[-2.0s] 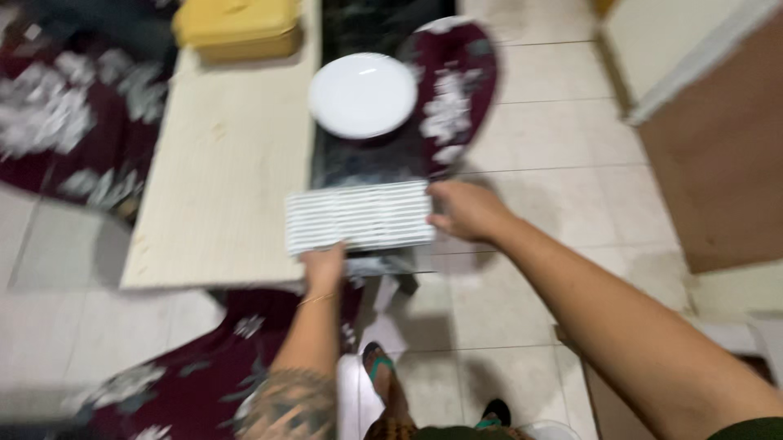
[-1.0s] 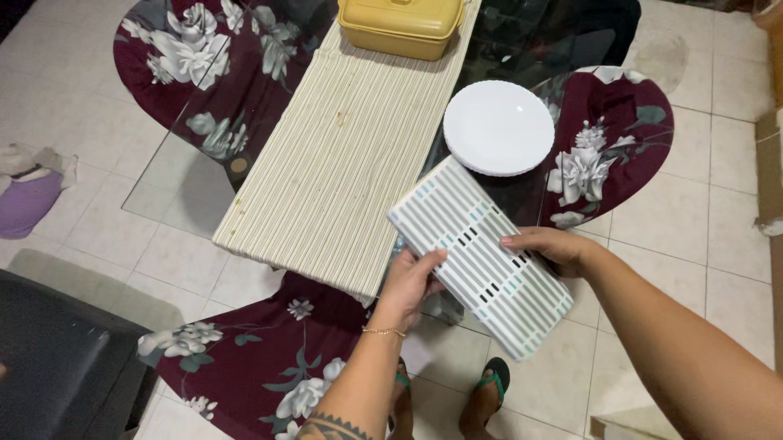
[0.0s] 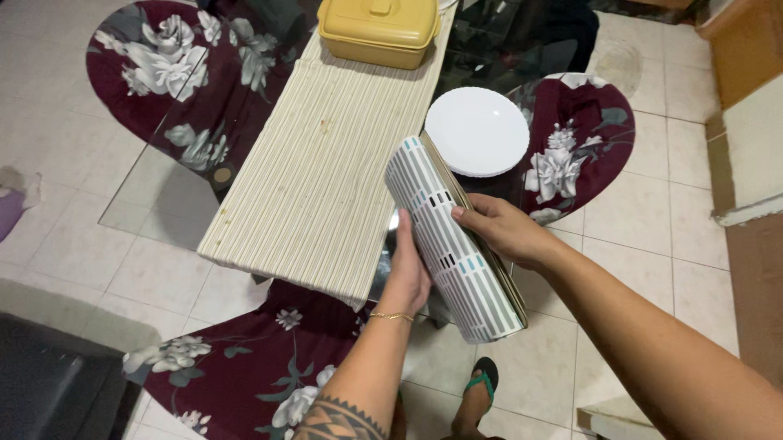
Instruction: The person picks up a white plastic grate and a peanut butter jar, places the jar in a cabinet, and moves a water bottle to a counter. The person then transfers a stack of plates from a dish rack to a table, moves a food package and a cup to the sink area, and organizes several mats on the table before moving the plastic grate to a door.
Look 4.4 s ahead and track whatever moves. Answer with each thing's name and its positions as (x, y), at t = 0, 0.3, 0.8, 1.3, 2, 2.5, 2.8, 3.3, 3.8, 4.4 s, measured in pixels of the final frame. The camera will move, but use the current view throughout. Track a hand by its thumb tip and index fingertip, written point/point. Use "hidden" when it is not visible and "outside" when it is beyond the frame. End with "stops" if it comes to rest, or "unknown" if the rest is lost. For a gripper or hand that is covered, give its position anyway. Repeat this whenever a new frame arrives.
stack of striped placemats with cream backs: (455, 238) (454, 241) (475, 220) (448, 230) (473, 261) (522, 242) (543, 240) (536, 237) (528, 238) (552, 220)
striped placemat with cream back: hidden hidden hidden hidden (445, 224) (175, 111) (214, 123) (313, 213) (308, 219) (297, 198)
left hand: (400, 212)/(428, 211) (369, 221)/(407, 223) (481, 235)/(462, 213) (441, 241)/(413, 218) (334, 219)/(340, 200) (82, 118)/(113, 85) (287, 163)/(271, 118) (408, 262)/(389, 238) (414, 256)/(400, 247) (441, 163)/(439, 176)
right hand: (457, 212)/(446, 214) (500, 195)/(486, 195) (530, 180)/(513, 171) (508, 203)/(488, 197) (547, 223)/(537, 221) (566, 217)/(556, 212) (587, 211)/(574, 207) (595, 202)/(581, 197) (590, 200)/(577, 192) (584, 174)/(565, 170)

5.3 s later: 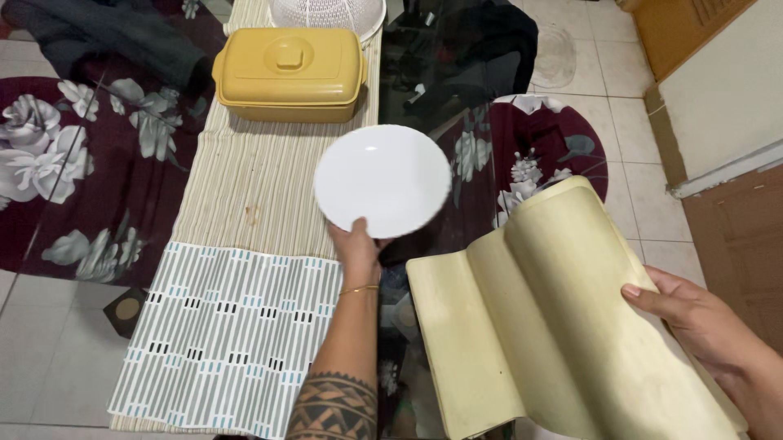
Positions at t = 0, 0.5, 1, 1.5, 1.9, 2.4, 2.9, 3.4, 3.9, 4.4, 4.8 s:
stack of striped placemats with cream backs: (563, 324) (556, 306) (546, 262) (570, 217) (470, 308) (507, 320) (490, 331) (637, 171) (634, 73) (647, 21) (612, 30)
stack of white plates: (382, 181) (294, 182) (285, 176) stops
striped placemat with cream back: hidden hidden hidden hidden (440, 248) (405, 294) (349, 243) (393, 72) (386, 187) (401, 192) (397, 175)
left hand: (366, 221)/(348, 200) (290, 219)/(266, 208) (382, 252)/(370, 250) (437, 245)/(421, 229) (342, 255)/(337, 237) (297, 291)/(301, 304) (225, 242)/(225, 226) (389, 132)/(407, 94) (404, 261)/(408, 244) (426, 259)/(420, 231) outside
right hand: (624, 290)/(604, 278) (611, 268)/(593, 257) (595, 215)/(571, 209) (685, 142)/(646, 135) (539, 225)/(526, 223) (497, 279)/(488, 274) (513, 278)/(496, 273) (661, 124)/(631, 120) (724, 4)/outside outside outside

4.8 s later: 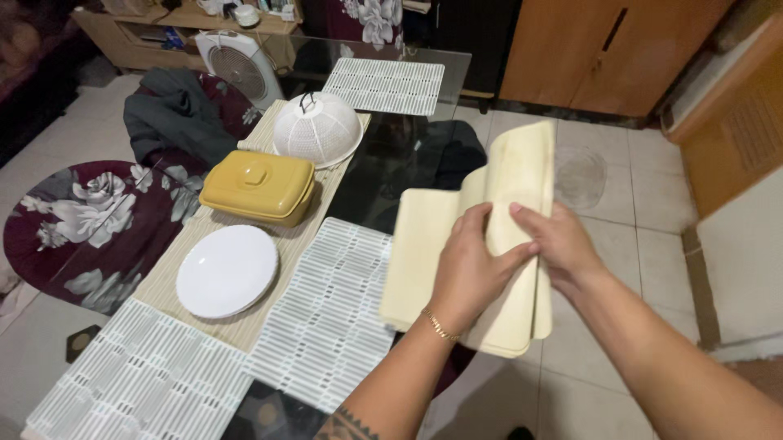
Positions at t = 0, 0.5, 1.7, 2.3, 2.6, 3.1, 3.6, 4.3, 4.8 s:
stack of striped placemats with cream backs: (477, 244) (503, 220) (515, 127) (571, 99) (545, 98) (540, 99) (525, 105) (476, 160) (333, 361)
striped placemat with cream back: hidden (592, 108) (460, 35) (380, 167) (394, 178) (403, 147) (375, 180) stops
left hand: (534, 248)/(487, 203) (512, 201)/(487, 179) (414, 56)/(411, 63) (368, 244)/(353, 246) (370, 251)/(355, 251) (435, 242)/(411, 218) (452, 205)/(431, 191) (418, 250)/(406, 237) outside
right hand: (514, 206)/(504, 200) (527, 167)/(490, 185) (552, 79)/(541, 83) (606, 44)/(593, 44) (594, 42)/(579, 45) (569, 45)/(557, 51) (552, 57)/(538, 62) (486, 71)/(466, 81) (326, 263)/(320, 248)

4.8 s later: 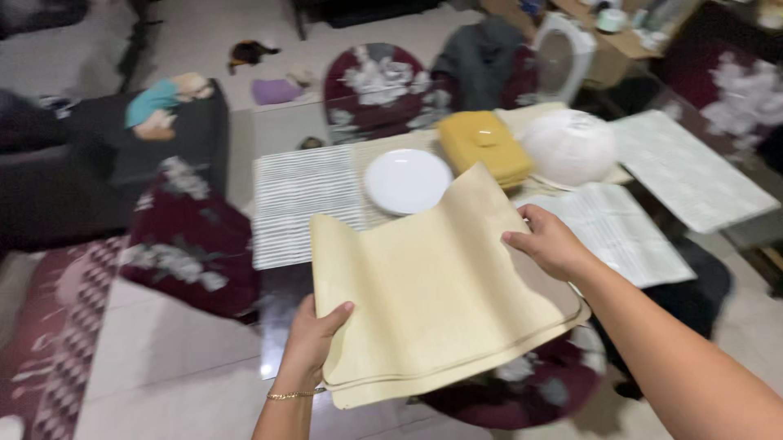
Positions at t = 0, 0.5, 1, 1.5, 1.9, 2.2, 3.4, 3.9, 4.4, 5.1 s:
stack of striped placemats with cream backs: (440, 293) (215, 264) (93, 199) (92, 142) (139, 94) (172, 79) (368, 58) (398, 50) (451, 30) outside
striped placemat with cream back: hidden hidden hidden hidden hidden hidden outside (450, 14) (510, 43) outside
left hand: (348, 306)/(341, 298) (98, 336)/(101, 325) outside outside (41, 93)/(56, 94) (86, 67)/(95, 69) (347, 8)/(354, 27) (412, 5)/(420, 19) (462, 9)/(467, 18) outside
right hand: (504, 237)/(509, 225) (296, 206)/(298, 198) (192, 152)/(206, 147) (195, 120)/(201, 119) (217, 82)/(226, 82) (254, 74)/(256, 77) (436, 85)/(443, 90) (485, 67)/(493, 72) (531, 112)/(534, 118) (584, 27)/(591, 22)

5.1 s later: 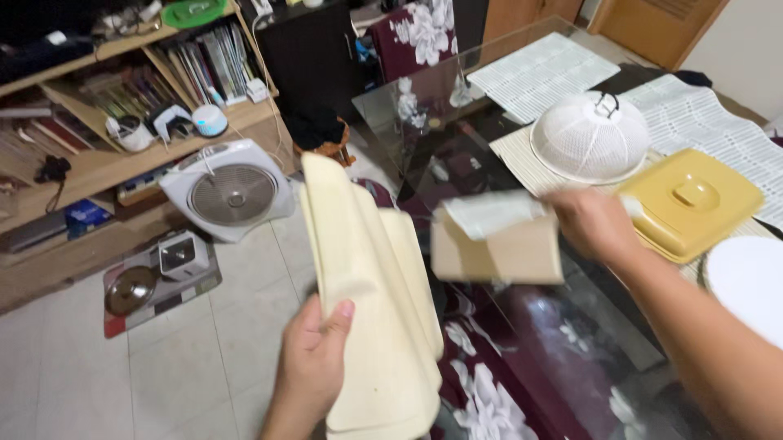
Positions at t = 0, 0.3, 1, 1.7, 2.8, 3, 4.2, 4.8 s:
stack of striped placemats with cream backs: (373, 306) (347, 231) (346, 249) (387, 250) outside outside hidden hidden
striped placemat with cream back: (499, 238) (521, 175) (495, 223) (509, 234) outside outside hidden hidden
left hand: (348, 305)/(358, 295) (323, 242)/(334, 234) (315, 250)/(320, 246) (369, 258)/(375, 251) outside outside unknown
right hand: (560, 208)/(537, 197) (579, 101)/(562, 98) (544, 297)/(533, 293) (503, 285)/(525, 260) outside outside unknown

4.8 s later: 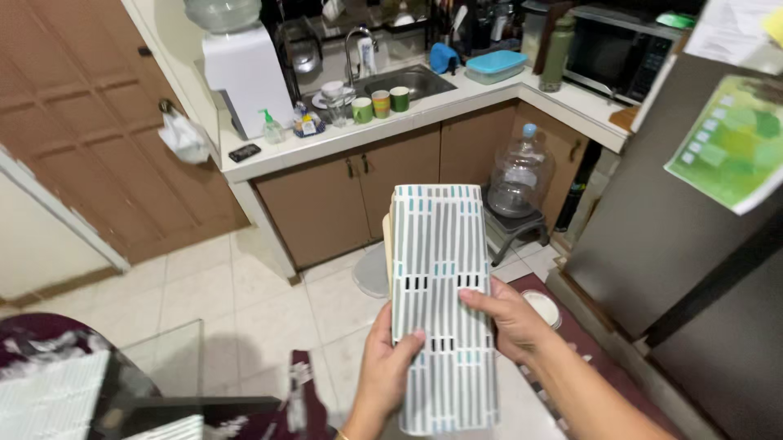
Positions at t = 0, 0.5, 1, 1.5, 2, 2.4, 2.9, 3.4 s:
stack of striped placemats with cream backs: (440, 306) (404, 187) (272, 166) (180, 135) (115, 134) (93, 129) (114, 113) (176, 86)
left hand: (420, 330)/(414, 292) (382, 220)/(383, 222) (262, 203)/(262, 205) (169, 173)/(167, 182) (96, 171)/(87, 171) (68, 159)/(59, 157) (84, 127)/(82, 126) (157, 97)/(157, 94)
right hand: (462, 292)/(452, 275) (414, 178)/(411, 172) (279, 158)/(277, 158) (190, 131)/(185, 127) (130, 124)/(128, 131) (114, 120)/(113, 126) (136, 107)/(143, 117) (178, 104)/(198, 115)

